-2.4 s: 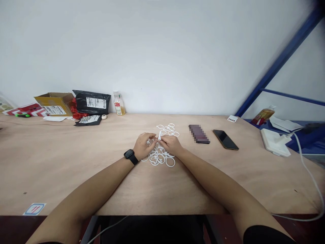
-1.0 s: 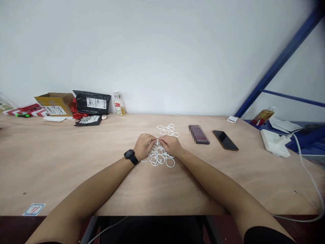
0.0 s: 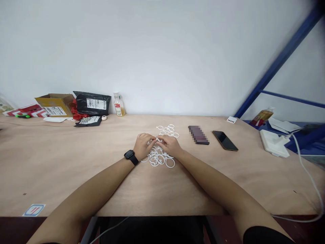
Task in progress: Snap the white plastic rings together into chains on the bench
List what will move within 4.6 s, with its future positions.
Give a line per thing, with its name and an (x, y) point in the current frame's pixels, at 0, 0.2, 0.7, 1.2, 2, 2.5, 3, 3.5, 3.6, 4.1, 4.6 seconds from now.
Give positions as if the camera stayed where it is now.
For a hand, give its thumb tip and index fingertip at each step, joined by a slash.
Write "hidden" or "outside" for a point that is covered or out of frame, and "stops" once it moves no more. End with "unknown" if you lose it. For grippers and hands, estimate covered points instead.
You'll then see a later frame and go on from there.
white plastic ring: (158, 140) (159, 139) (167, 135) hidden hidden hidden hidden hidden hidden hidden hidden
white plastic ring: hidden hidden (156, 141) (157, 142) (158, 142) (158, 142) (164, 135) hidden hidden hidden hidden
white plastic ring: hidden hidden hidden hidden hidden hidden (163, 146) (162, 145) (160, 145) (158, 142) (157, 143)
right hand: (157, 142)/(155, 138) (159, 138)/(157, 136) (165, 135)/(163, 132) (158, 144)/(155, 139) (159, 141)/(157, 141) (159, 140)/(157, 140) (165, 136)/(162, 132) (162, 145)/(159, 146) (162, 143)/(158, 144) (161, 138)/(158, 139) (158, 141)/(157, 141)

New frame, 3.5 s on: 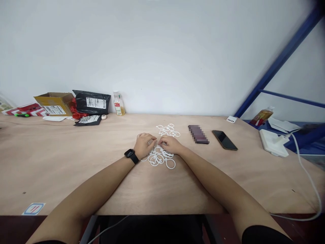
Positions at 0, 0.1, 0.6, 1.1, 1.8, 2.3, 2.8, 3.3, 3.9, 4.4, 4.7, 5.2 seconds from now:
white plastic ring: (162, 144) (160, 144) (158, 141) (157, 142) (159, 138) (155, 133) (158, 136) hidden hidden hidden hidden hidden
white plastic ring: hidden hidden hidden hidden hidden hidden (150, 142) (154, 138) (156, 139) (155, 138) stops
left hand: (156, 140)/(156, 140) (156, 140)/(156, 140) (157, 140)/(157, 140) (157, 140)/(156, 141) (152, 136)/(153, 136) (145, 138)/(147, 140) (147, 140)/(149, 141) (153, 137)/(152, 137) (155, 141)/(156, 137) (154, 140)/(155, 139) (156, 141)/(155, 140) (150, 135)/(152, 135)
right hand: (162, 144)/(159, 145) (161, 142)/(158, 143) (161, 138)/(157, 138) (158, 140)/(156, 140) (161, 136)/(159, 137) (164, 137)/(161, 136) (161, 142)/(158, 141) (159, 142)/(155, 135) (158, 140)/(155, 137) (158, 140)/(155, 139) (158, 140)/(154, 139) (162, 135)/(158, 135)

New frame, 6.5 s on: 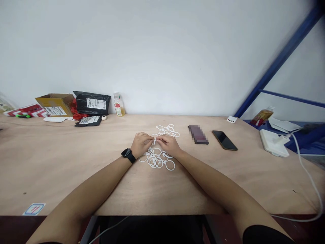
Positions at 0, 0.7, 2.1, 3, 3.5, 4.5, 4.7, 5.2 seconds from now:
white plastic ring: (154, 141) (157, 138) (158, 133) (158, 133) (158, 133) hidden hidden hidden
white plastic ring: hidden hidden (156, 147) (156, 141) (156, 142) (160, 137) hidden hidden
left hand: (153, 140)/(155, 139) (155, 141)/(157, 140) (155, 148)/(156, 148) (156, 143)/(156, 142) (155, 142)/(156, 141) (158, 151)/(160, 152) (155, 144)/(159, 143) (156, 142)/(157, 139)
right hand: (157, 140)/(155, 139) (157, 141)/(156, 140) (162, 138)/(158, 137) (159, 141)/(156, 139) (157, 141)/(155, 142) (165, 136)/(160, 137) (162, 139)/(158, 138) (158, 141)/(155, 139)

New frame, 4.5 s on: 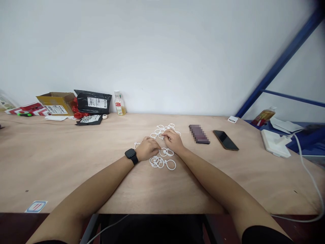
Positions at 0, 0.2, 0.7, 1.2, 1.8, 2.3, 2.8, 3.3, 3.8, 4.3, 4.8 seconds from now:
white plastic ring: hidden (160, 143) (158, 142) (157, 140) (157, 141) (170, 134) (180, 138) stops
white plastic ring: hidden hidden hidden hidden hidden (159, 145) (157, 141) (158, 138) (158, 141) (158, 138) (164, 135)
left hand: (159, 150)/(161, 151) (156, 143)/(160, 142) (157, 141)/(158, 139) (157, 140)/(155, 139) (157, 141)/(157, 141) (156, 145)/(156, 144) (156, 140)/(157, 138) (157, 140)/(158, 139) (157, 141)/(158, 141) (157, 139)/(157, 139) (158, 145)/(158, 145)
right hand: (166, 136)/(161, 136) (163, 138)/(159, 137) (159, 140)/(157, 138) (159, 140)/(156, 139) (159, 140)/(156, 140) (168, 132)/(165, 131) (158, 141)/(155, 138) (159, 140)/(157, 140) (159, 140)/(158, 142) (158, 140)/(157, 137) (165, 135)/(161, 133)

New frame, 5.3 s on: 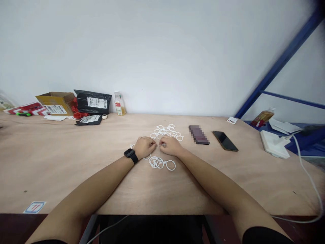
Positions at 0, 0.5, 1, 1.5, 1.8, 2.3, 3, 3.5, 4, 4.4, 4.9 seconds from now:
white plastic ring: (162, 146) (158, 141) (158, 142) (165, 135) hidden hidden hidden hidden hidden hidden hidden
white plastic ring: hidden hidden hidden (148, 146) (149, 145) (155, 138) (156, 140) (156, 142) (161, 135) hidden hidden
left hand: (156, 144)/(156, 145) (157, 141)/(157, 141) (157, 141)/(157, 141) (146, 134)/(147, 133) (149, 143)/(149, 139) (154, 140)/(155, 139) (156, 141)/(157, 140) (155, 141)/(156, 141) (151, 142)/(153, 140) (151, 145)/(153, 144) (154, 145)/(155, 145)
right hand: (161, 145)/(160, 145) (159, 141)/(156, 140) (158, 140)/(156, 140) (165, 135)/(162, 134) (159, 142)/(155, 142) (158, 140)/(155, 137) (158, 140)/(156, 140) (159, 141)/(156, 141) (164, 135)/(162, 131) (158, 142)/(155, 142) (157, 147)/(155, 146)

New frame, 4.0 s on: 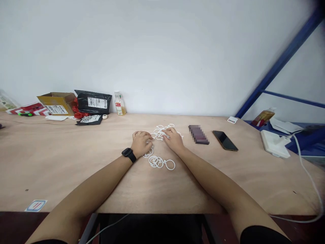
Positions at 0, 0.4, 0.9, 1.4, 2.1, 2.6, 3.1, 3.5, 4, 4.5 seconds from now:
white plastic ring: hidden (150, 147) (154, 146) (155, 142) (155, 143) (158, 136) (153, 136) hidden hidden hidden
white plastic ring: hidden hidden hidden hidden hidden hidden (149, 147) (151, 143) (152, 143) (155, 139)
left hand: (151, 142)/(153, 140) (151, 145)/(153, 144) (154, 144)/(155, 145) (155, 141)/(156, 141) (156, 141)/(156, 142) (152, 140)/(154, 138) (149, 146)/(149, 147) (149, 139)/(153, 138) (150, 138)/(155, 134) (154, 140)/(154, 139)
right hand: (164, 135)/(162, 131) (158, 142)/(155, 142) (157, 147)/(155, 146) (158, 141)/(155, 141) (158, 141)/(155, 142) (162, 136)/(159, 135) (157, 144)/(153, 142) (155, 147)/(150, 144) (155, 148)/(150, 147) (158, 140)/(154, 137)

